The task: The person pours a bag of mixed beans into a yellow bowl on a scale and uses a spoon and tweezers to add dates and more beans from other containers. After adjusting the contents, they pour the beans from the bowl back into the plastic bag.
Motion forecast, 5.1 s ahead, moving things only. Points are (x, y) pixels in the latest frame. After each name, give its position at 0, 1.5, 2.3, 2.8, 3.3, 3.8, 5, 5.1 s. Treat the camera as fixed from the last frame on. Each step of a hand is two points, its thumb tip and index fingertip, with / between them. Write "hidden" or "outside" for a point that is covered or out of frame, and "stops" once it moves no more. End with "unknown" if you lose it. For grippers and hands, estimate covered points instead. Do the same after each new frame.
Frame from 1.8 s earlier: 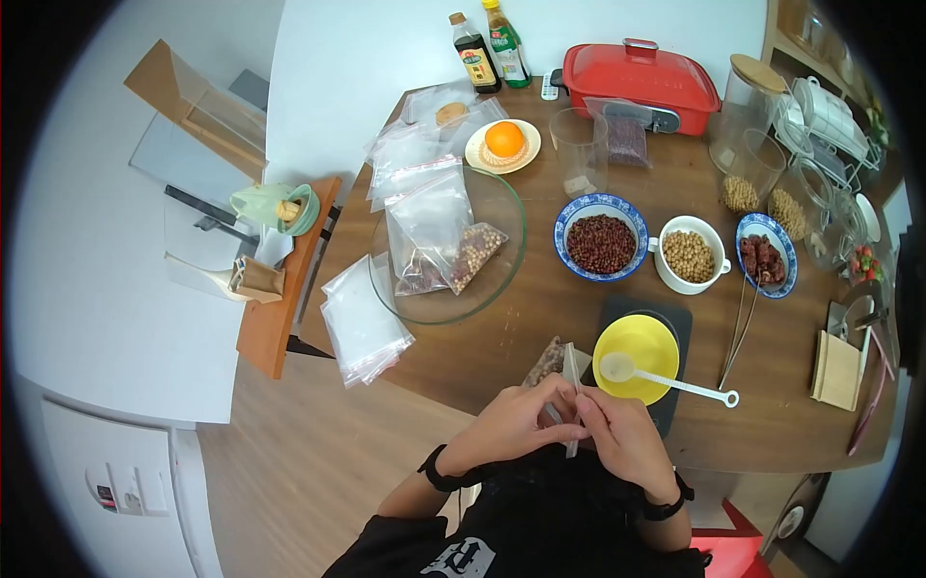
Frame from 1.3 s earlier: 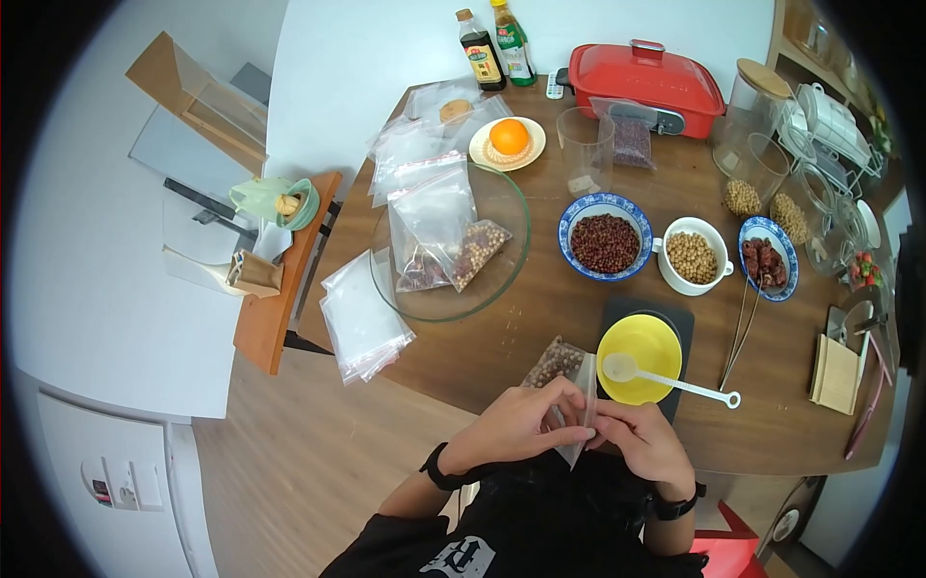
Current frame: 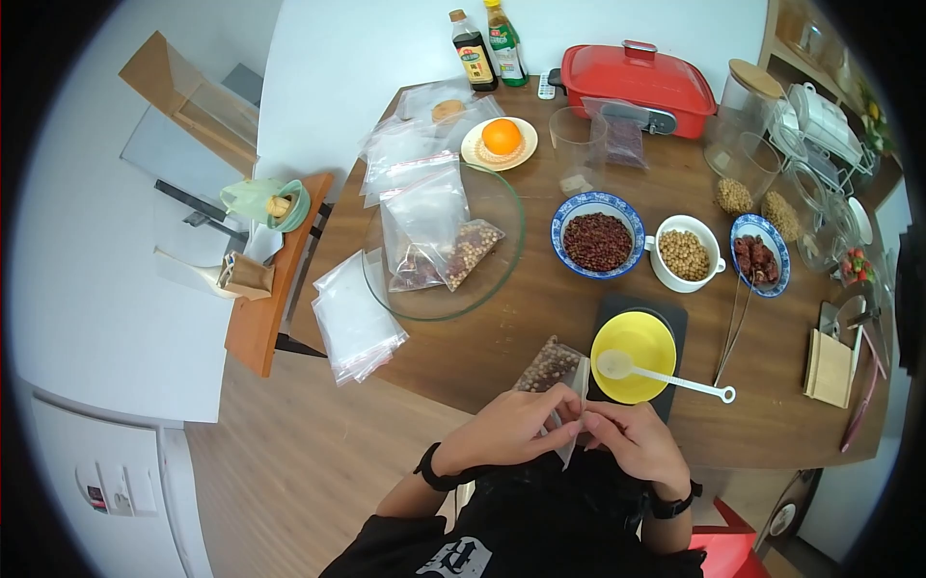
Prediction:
clear zip plastic bag: (561, 383) (565, 387) (563, 385) (557, 380) (553, 393) (539, 407) (592, 342) (594, 343)
portion of mixed beans: (548, 366) (556, 368) (553, 363) (557, 356) (545, 352) hidden (563, 358) (580, 359)
left hand: (577, 428)/(571, 408) (578, 415)/(573, 419) (553, 412)/(546, 411) (565, 407)/(550, 375) (522, 394)/(541, 364) (505, 421)/(510, 370) (560, 360)/(550, 321) (562, 356)/(549, 317)
right hand: (591, 417)/(574, 407) (593, 426)/(583, 412) (585, 417)/(590, 412) (568, 421)/(578, 418) (582, 415)/(598, 406) (578, 413)/(572, 375) (657, 368)/(673, 349) (656, 369)/(667, 350)

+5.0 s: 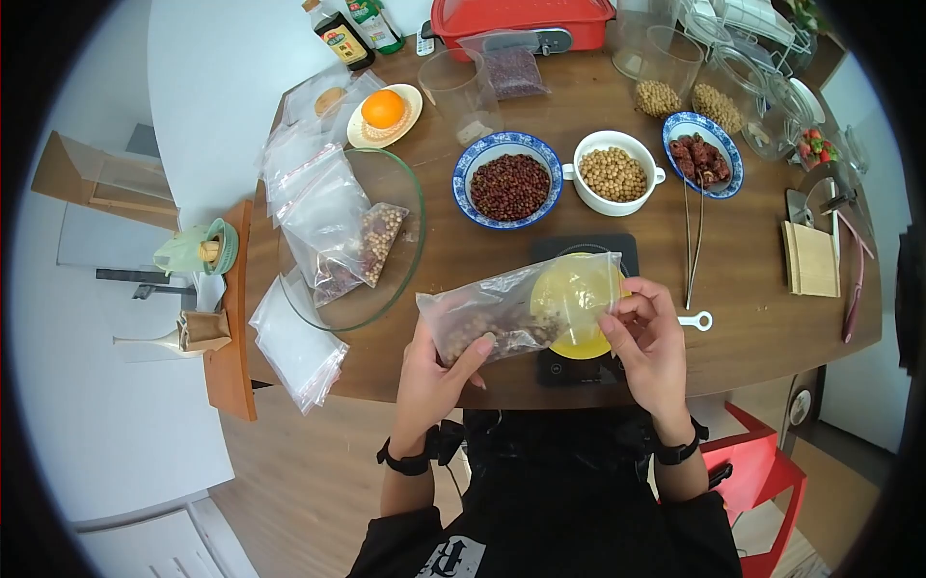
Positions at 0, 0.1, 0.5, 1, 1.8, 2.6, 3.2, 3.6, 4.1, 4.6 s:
clear zip plastic bag: (521, 308) (523, 308) (528, 304) (531, 299) (533, 294) (537, 283) (574, 295) (581, 272) (484, 278) (500, 269)
portion of mixed beans: (492, 335) (514, 330) (525, 318) (549, 319) (573, 304) hidden hidden hidden hidden (585, 407)
left hand: (488, 339)/(468, 296) (489, 335)/(464, 293) (476, 320)/(455, 286) (461, 311)/(450, 280) (468, 342)/(449, 287) (503, 364)/(463, 293) (553, 355)/(540, 317) (554, 345)/(546, 318) (537, 349)/(534, 312) (543, 399)/(545, 386)
right hand: (607, 317)/(621, 290) (607, 318)/(615, 292) (607, 316)/(597, 313) (605, 316)/(586, 318) (610, 312)/(594, 324) (620, 306)/(602, 322) (624, 308)/(605, 319) (623, 303)/(599, 312) (578, 313)/(585, 291) (597, 299)/(606, 296)

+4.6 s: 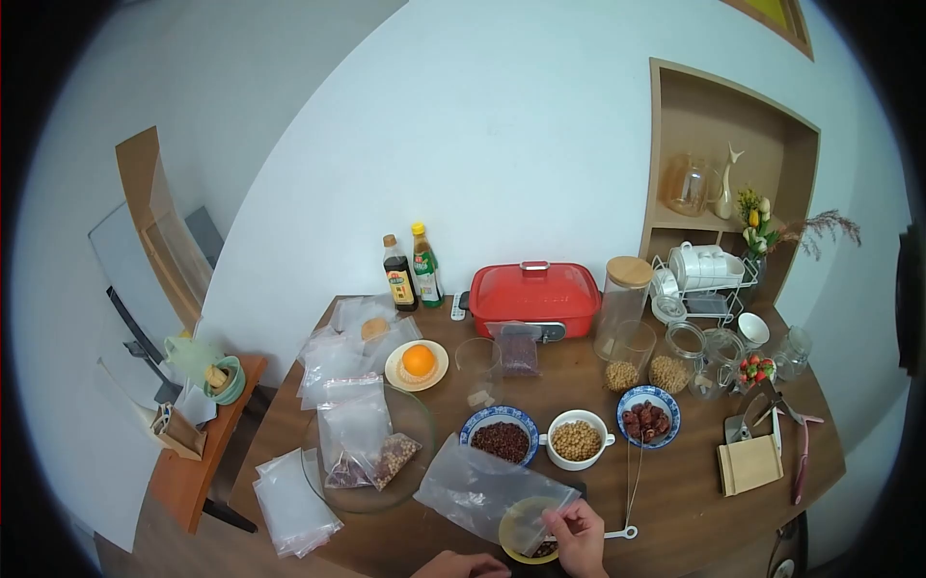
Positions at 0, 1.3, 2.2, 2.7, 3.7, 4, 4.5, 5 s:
clear zip plastic bag: (489, 494) (427, 543) (469, 571) (478, 573) (473, 568) (466, 551) (482, 564) (487, 562)
left hand: (506, 569)/(507, 565) (475, 574)/(472, 573) (465, 570)/(466, 559) (457, 576)/(447, 568) (423, 571)/(420, 564) (442, 564)/(450, 561) (447, 556)/(456, 551) (439, 549)/(442, 544)
right hand: (547, 515)/(553, 514) outside (503, 577)/(500, 572) (520, 570)/(514, 570) (527, 566)/(529, 570) (528, 555)/(529, 565) (531, 555)/(525, 557) (534, 552)/(524, 559)

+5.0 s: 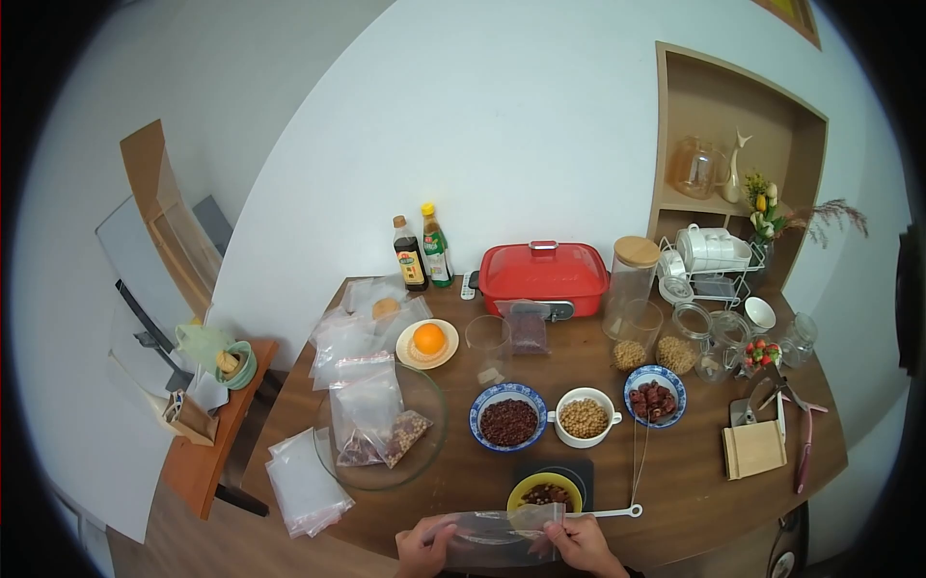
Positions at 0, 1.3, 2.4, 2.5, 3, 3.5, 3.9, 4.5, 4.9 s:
clear zip plastic bag: (495, 538) outside (441, 540) (446, 544) (385, 520) (308, 480) (314, 480) (323, 478) (323, 478)
long white plastic spoon: (582, 514) (582, 514) (582, 514) (582, 514) (582, 514) (582, 514) (582, 514) (574, 523) (566, 537)
left hand: (449, 524)/(452, 519) (453, 522)/(469, 481) (428, 530)/(420, 500) (428, 529)/(430, 510) (390, 538)/(375, 514) (289, 474)/(254, 456) unknown
right hand: (541, 528)/(531, 535) (460, 552)/(451, 499) (464, 548)/(461, 537) (468, 547)/(468, 541) (461, 553)/(460, 548) (538, 535)/(534, 531) (656, 503)/(641, 495) (577, 544)/(565, 533) (571, 558)/(559, 547)

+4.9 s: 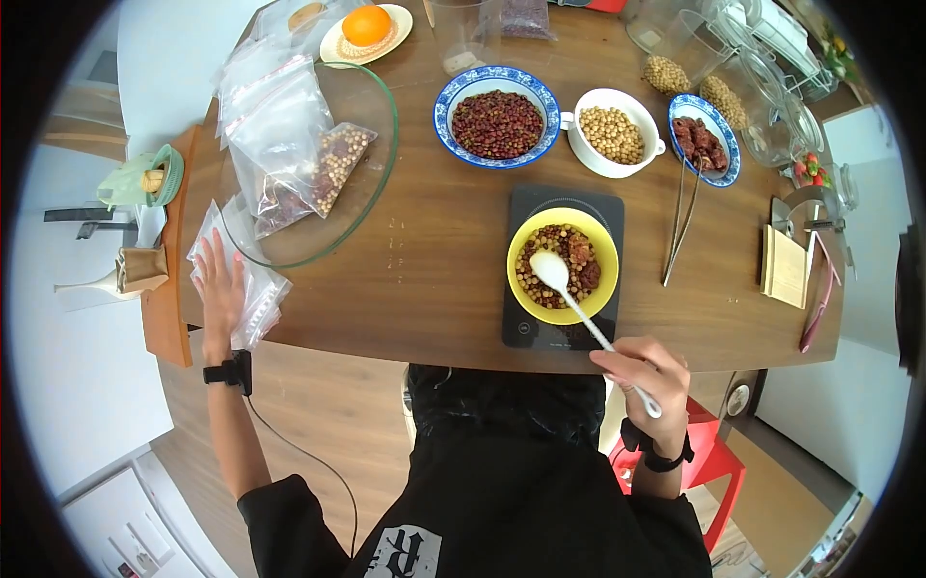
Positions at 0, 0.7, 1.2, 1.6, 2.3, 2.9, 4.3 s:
long white plastic spoon: (590, 325) (543, 319) (518, 296) (519, 291) (499, 308) (485, 296) (480, 299)
metal tweezers: (680, 224) (680, 224) (680, 224) (713, 254) (632, 331) (605, 360) (764, 216)
dried red date: (579, 250) (579, 250) (579, 250) (579, 250) (574, 271) (573, 277) hidden
right hand: (604, 370)/(594, 358) (560, 377)/(547, 351) (705, 240)/(682, 202) (693, 255)/(701, 235) (630, 330)/(630, 302) (604, 375)/(587, 369) (759, 182)/(762, 174)

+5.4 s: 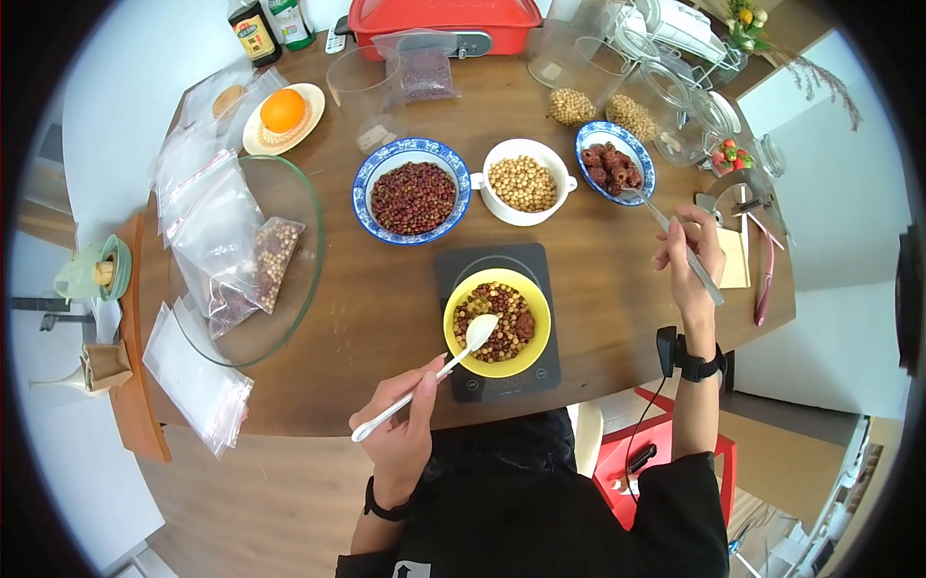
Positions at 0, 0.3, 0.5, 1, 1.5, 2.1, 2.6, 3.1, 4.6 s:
long white plastic spoon: (430, 380) (430, 377) (437, 365) (450, 344) (456, 327) (453, 325) (452, 325) (455, 328) (420, 366)
metal tweezers: (680, 246) (659, 222) (655, 202) (662, 212) (666, 205) (666, 210) (659, 212) (591, 213) (577, 337)
dried red date: (524, 325) (524, 325) (524, 325) (524, 325) (524, 325) (524, 325) (524, 325) (524, 325) (503, 335)
left hand: (426, 379)/(423, 369) (422, 374)/(420, 368) (426, 365)/(423, 360) (440, 344)/(435, 339) (442, 327)/(434, 323) (439, 324)/(431, 321) (438, 324)/(426, 323) (445, 326)/(439, 323) (405, 362)/(405, 348)
right hand: (675, 223)/(678, 209) (647, 206)/(647, 187) (643, 187)/(643, 171) (651, 201)/(649, 186) (654, 195)/(654, 175) (652, 199)/(655, 185) (646, 200)/(650, 188) (583, 227)/(582, 199) (596, 315)/(588, 309)

